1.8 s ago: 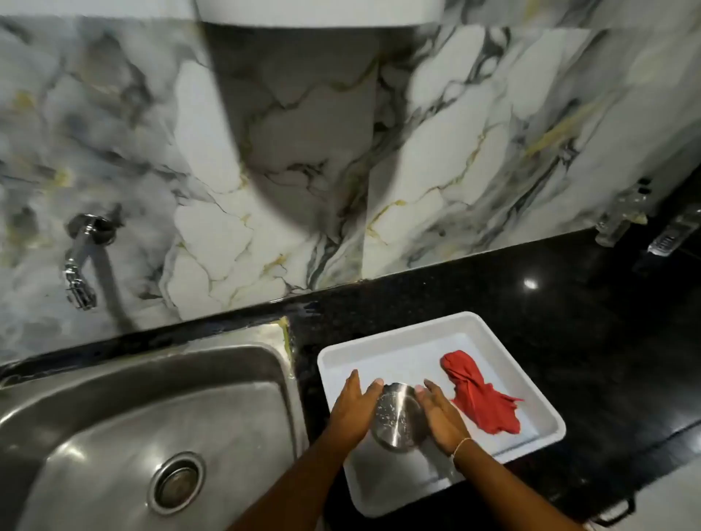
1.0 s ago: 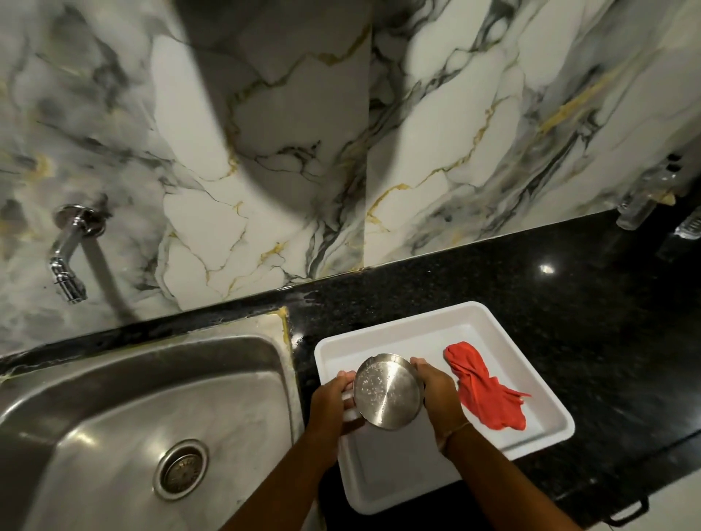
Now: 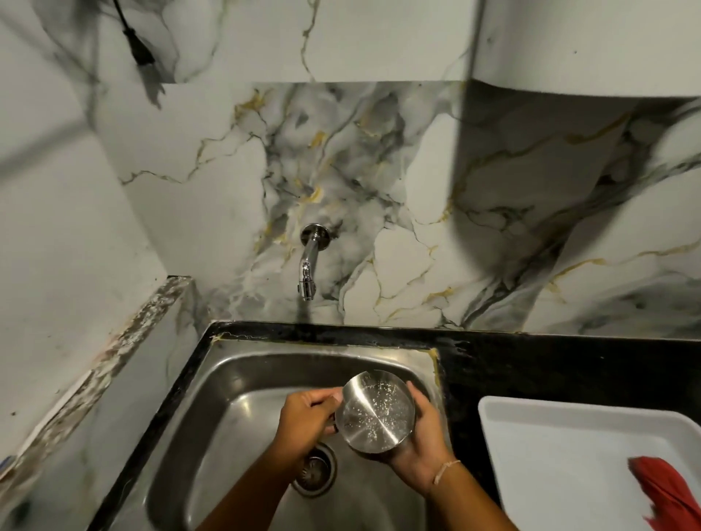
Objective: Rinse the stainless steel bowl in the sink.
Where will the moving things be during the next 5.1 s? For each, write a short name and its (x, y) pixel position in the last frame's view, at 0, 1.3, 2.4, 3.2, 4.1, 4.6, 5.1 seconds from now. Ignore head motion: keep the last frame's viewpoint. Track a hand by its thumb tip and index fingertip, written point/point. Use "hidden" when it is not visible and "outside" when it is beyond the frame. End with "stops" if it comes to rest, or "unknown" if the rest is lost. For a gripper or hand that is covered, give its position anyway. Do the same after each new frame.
stainless steel bowl: (376, 412) (322, 328) (325, 338) (316, 331) (319, 423) (390, 437) (495, 476)
left hand: (339, 400)/(349, 395) (315, 282)/(307, 288) (315, 284)/(309, 287) (320, 285)/(303, 268) (321, 282)/(299, 251) (358, 406)/(354, 389) (460, 431)/(501, 451)
right hand: (404, 383)/(370, 395) (337, 307)/(316, 316) (337, 313)/(316, 328) (322, 302)/(306, 319) (307, 435)/(313, 396) (426, 410)/(390, 415) (556, 445)/(545, 423)

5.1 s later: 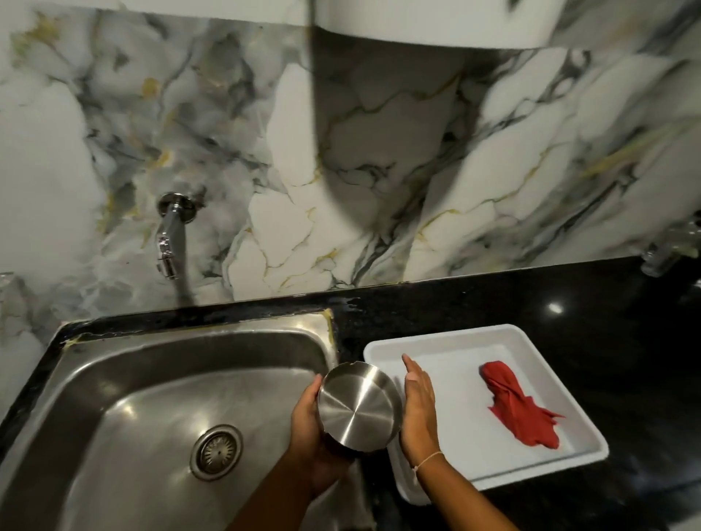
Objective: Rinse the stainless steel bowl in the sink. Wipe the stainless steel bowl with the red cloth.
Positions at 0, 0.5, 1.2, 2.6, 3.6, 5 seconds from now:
stainless steel bowl: (359, 407) (409, 406) (399, 401) (382, 398) (380, 361) (390, 386)
red cloth: (519, 407) (519, 394) (421, 393) (401, 370) (448, 386) (515, 383)
left hand: (330, 377)/(367, 385) (386, 375)/(414, 379) (394, 365)/(431, 385) (389, 342)/(389, 361) (368, 338)/(377, 347) (360, 373)/(370, 368)
right hand: (410, 369)/(406, 353) (490, 395)/(501, 372) (409, 389)/(399, 378) (409, 404)/(387, 369) (436, 350)/(434, 322) (510, 379)/(507, 349)

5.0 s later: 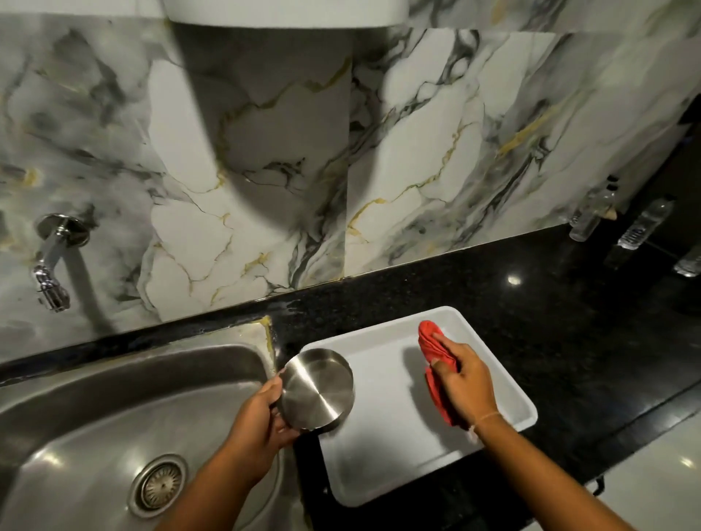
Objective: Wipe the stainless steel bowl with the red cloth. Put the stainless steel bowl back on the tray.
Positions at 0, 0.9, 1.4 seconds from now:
stainless steel bowl: (315, 390) (372, 394) (379, 409)
red cloth: (437, 367) (465, 379) (465, 379)
left hand: (281, 382)/(294, 374) (343, 391)/(344, 390) (346, 383)/(357, 400)
right hand: (435, 363)/(430, 333) (416, 371)/(401, 378) (410, 381)/(391, 397)

